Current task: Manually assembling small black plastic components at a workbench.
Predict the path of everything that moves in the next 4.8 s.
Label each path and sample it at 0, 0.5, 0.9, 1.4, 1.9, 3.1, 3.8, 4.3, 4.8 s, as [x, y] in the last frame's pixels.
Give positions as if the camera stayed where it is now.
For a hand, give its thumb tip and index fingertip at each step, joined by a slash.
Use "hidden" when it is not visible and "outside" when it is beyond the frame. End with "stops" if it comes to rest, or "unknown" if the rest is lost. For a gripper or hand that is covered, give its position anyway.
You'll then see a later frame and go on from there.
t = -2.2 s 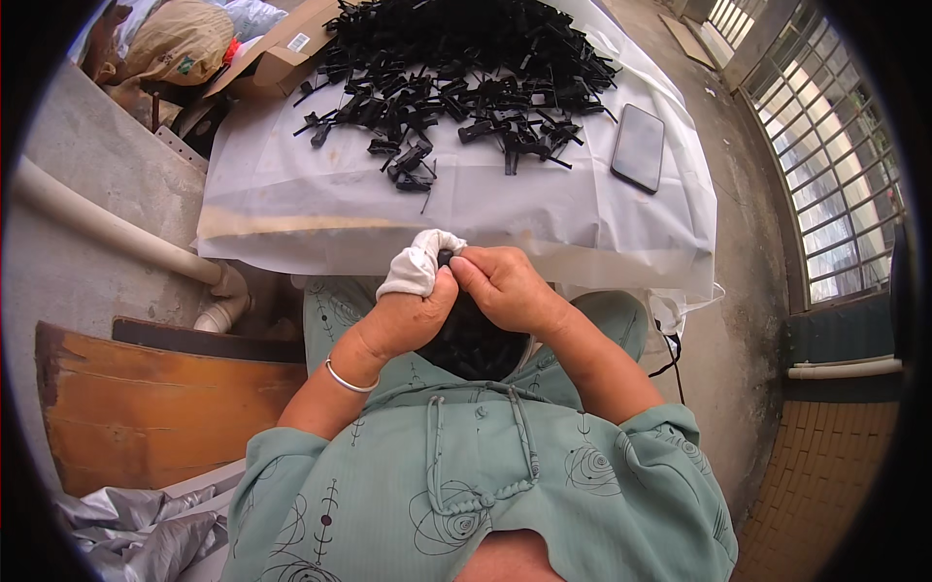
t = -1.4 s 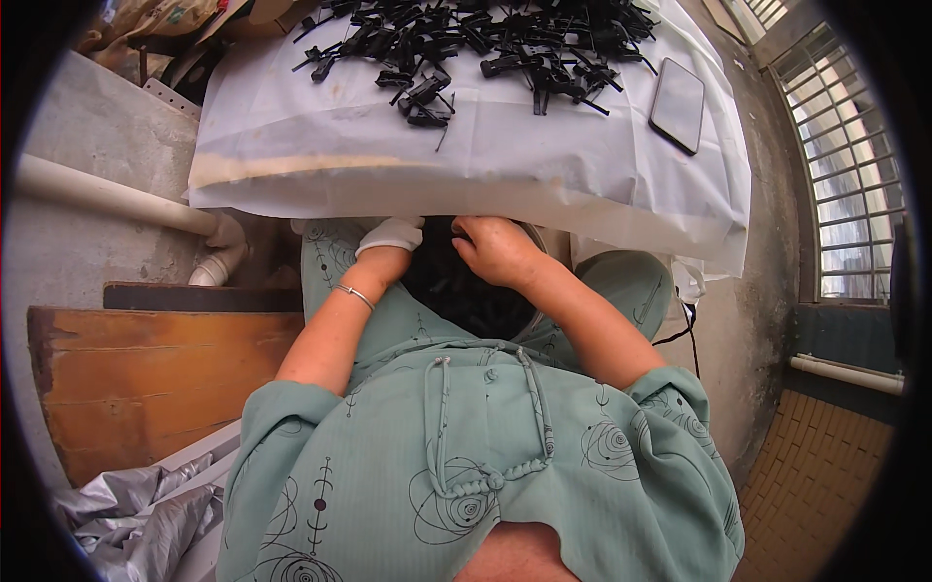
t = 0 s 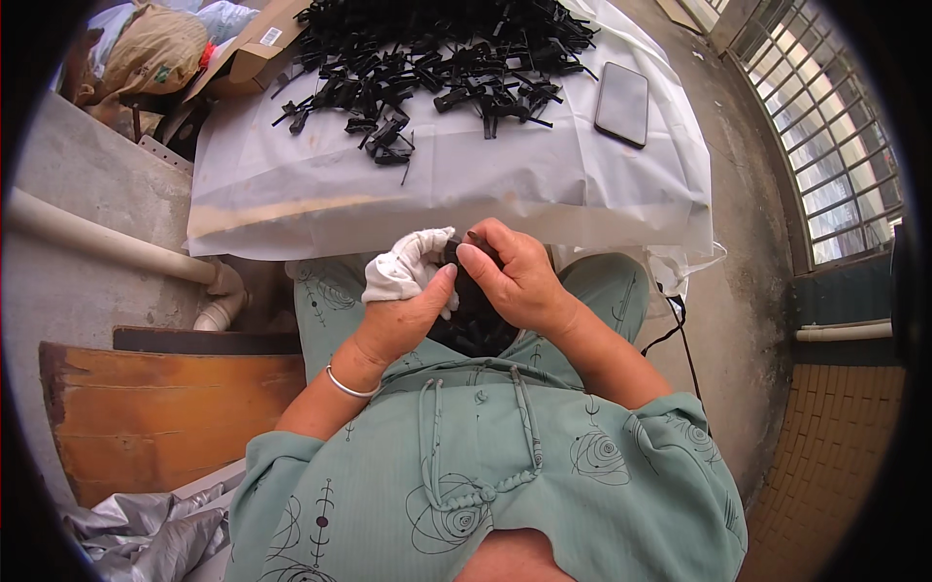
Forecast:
small black plastic part: [451, 252] [448, 251] [425, 241] [441, 257] hidden hidden hidden hidden hidden
small black plastic part: [392, 157] [392, 157] [392, 157] [392, 157] [392, 157] [419, 224] [451, 241] [445, 234] [445, 243]
small metal trimming blade: [481, 244] [471, 249] [463, 252] hidden hidden [447, 244] [476, 222] hidden hidden
left hand: [454, 270]/[456, 239] [453, 262]/[447, 230] [433, 248]/[433, 214] [445, 270]/[456, 246] [459, 285]/[463, 251] [433, 248]/[406, 205] [454, 260]/[456, 228] [447, 247]/[446, 216] [445, 253]/[450, 220]
right hand: [463, 252]/[476, 250] [460, 249]/[467, 266] [470, 266]/[471, 251] [455, 265]/[464, 272] [499, 250]/[507, 261] [436, 255]/[450, 278] [453, 233]/[474, 231] [458, 241]/[472, 256] [460, 244]/[472, 262]

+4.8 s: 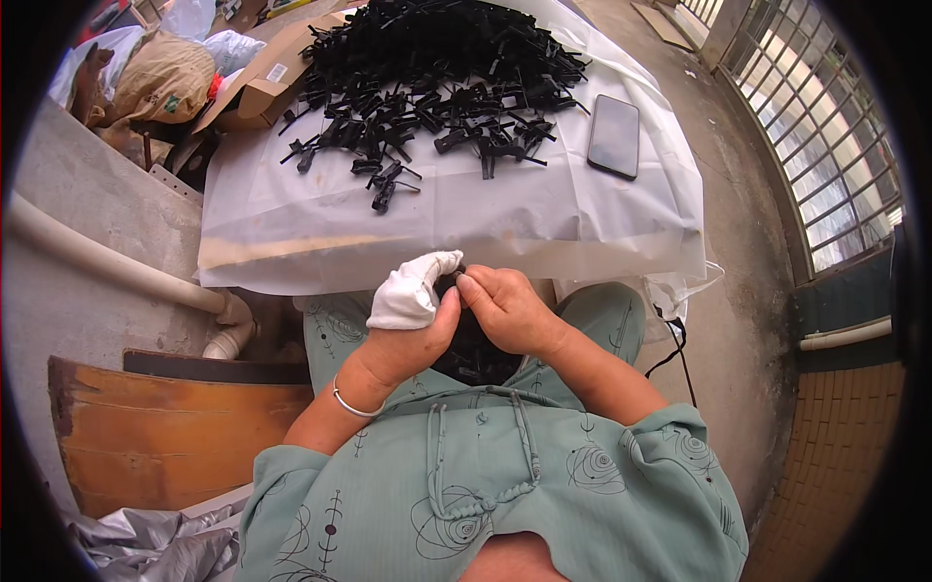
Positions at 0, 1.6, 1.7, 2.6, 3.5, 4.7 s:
small black plastic part: [383, 196] [383, 196] [383, 196] [450, 269] [450, 272] [442, 279]
small metal trimming blade: hidden [497, 273] [496, 273] [466, 280] hidden hidden
left hand: [448, 290]/[451, 259] [446, 283]/[430, 243] [432, 263]/[413, 225] [445, 283]/[439, 258] [448, 289]/[447, 256] [448, 294]/[456, 264]
right hand: [461, 282]/[473, 298] [492, 279]/[501, 293] [489, 280]/[499, 292] [453, 286]/[459, 308] [457, 279]/[469, 291] [461, 287]/[470, 293]

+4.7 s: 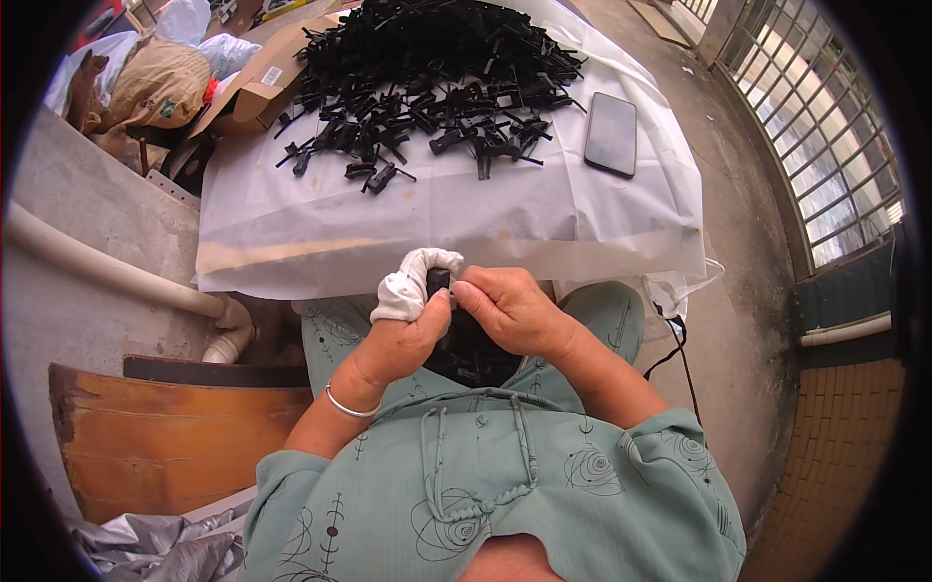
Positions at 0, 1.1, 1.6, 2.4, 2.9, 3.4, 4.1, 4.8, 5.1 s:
small black plastic part: [380, 178] [380, 178] [416, 216] [475, 271] [453, 281] [454, 277] [437, 265] [438, 279] [444, 282]
small metal trimming blade: hidden hidden [482, 257] [493, 263] hidden hidden [468, 287] [476, 284] [481, 273]
left hand: [445, 296]/[454, 265] [410, 231]/[395, 203] [408, 230]/[406, 205] [467, 294]/[473, 263] [458, 293]/[455, 261] [457, 293]/[455, 259] [449, 275]/[445, 246] [445, 296]/[455, 266] [450, 295]/[456, 269]
right hand: [458, 289]/[467, 295] [488, 279]/[497, 300] [462, 271]/[478, 260] [461, 277]/[494, 276] [461, 282]/[471, 297] [464, 277]/[472, 301] [465, 297]/[464, 293] [458, 291]/[470, 299] [456, 287]/[465, 300]

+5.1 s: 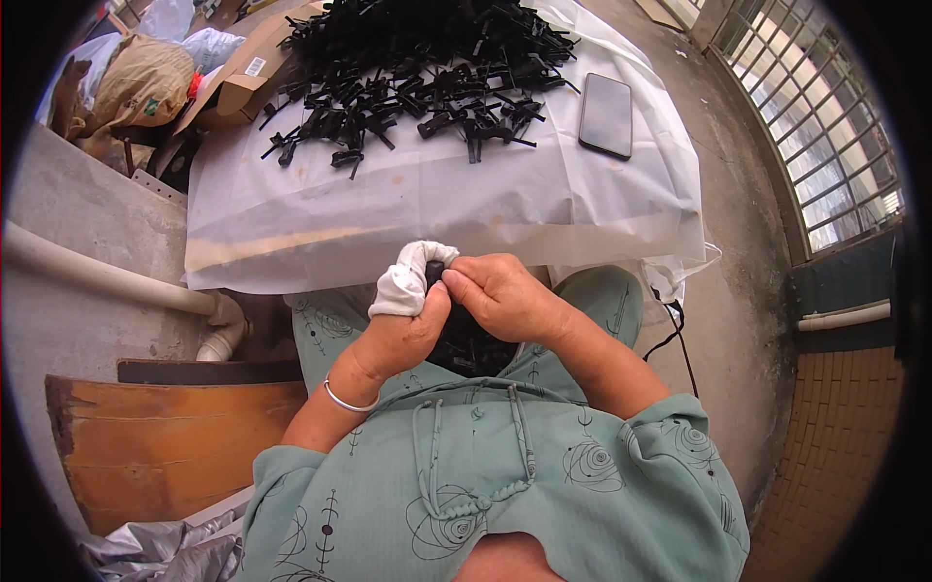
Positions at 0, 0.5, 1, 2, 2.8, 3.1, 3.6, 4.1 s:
small black plastic part: [347, 159] [347, 159] [428, 219] [454, 252] [451, 255] [449, 261] [422, 241] [436, 261]
small metal trimming blade: [472, 261] [479, 243] [486, 228] hidden hidden hidden [472, 263] hidden
left hand: [441, 285]/[447, 257] [360, 200]/[361, 176] [413, 227]/[422, 200] [455, 274]/[454, 237] [454, 275]/[453, 236] [450, 270]/[450, 235] [434, 250]/[432, 214] [449, 275]/[457, 244]
right hand: [448, 276]/[457, 289] [488, 257]/[498, 278] [469, 232]/[470, 233] [465, 255]/[475, 265] [459, 259]/[474, 279] [457, 253]/[466, 272] [470, 271]/[466, 255] [459, 266]/[470, 271]

